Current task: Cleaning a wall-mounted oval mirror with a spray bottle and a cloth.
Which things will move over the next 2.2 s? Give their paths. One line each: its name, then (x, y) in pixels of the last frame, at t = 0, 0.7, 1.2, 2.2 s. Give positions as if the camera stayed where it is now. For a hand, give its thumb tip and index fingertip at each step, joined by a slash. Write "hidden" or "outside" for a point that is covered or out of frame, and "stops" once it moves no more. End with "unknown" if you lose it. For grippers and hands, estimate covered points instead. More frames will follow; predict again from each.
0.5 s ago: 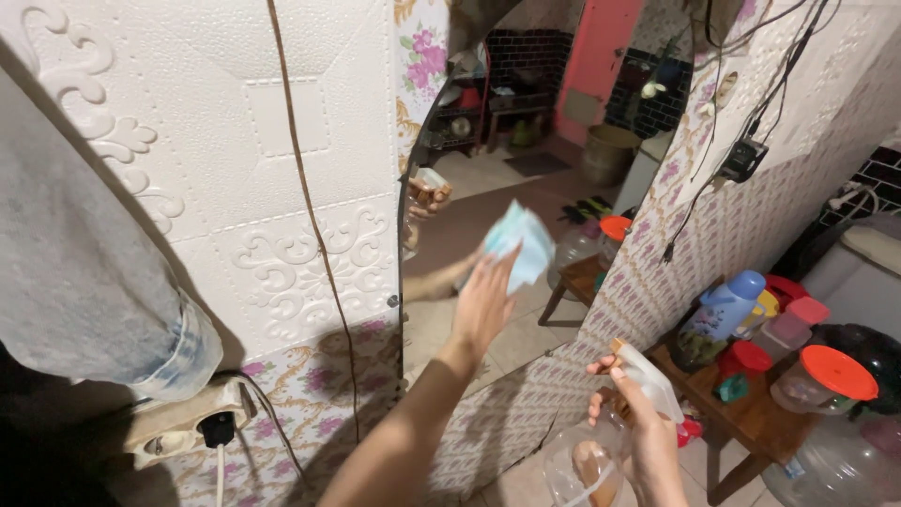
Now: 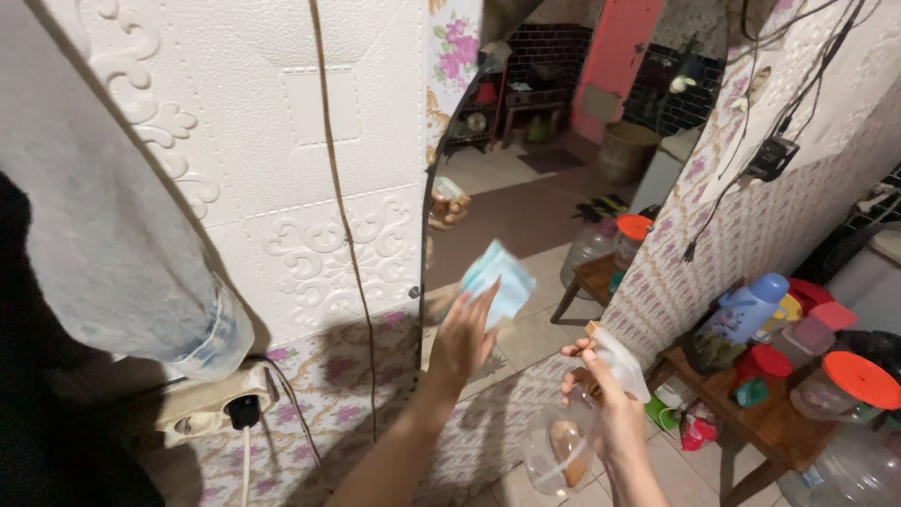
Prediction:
light blue cloth: (497, 284) (509, 232) (513, 224) (575, 169)
clear plastic spray bottle: (579, 420) (534, 343) (499, 328) (458, 395)
left hand: (498, 331)/(491, 280) (543, 351)/(523, 266) (528, 332)/(530, 271) (501, 371)/(493, 333)
right hand: (590, 356)/(582, 345) (545, 296)/(549, 267) (551, 295)/(539, 245) (523, 201)/(570, 168)

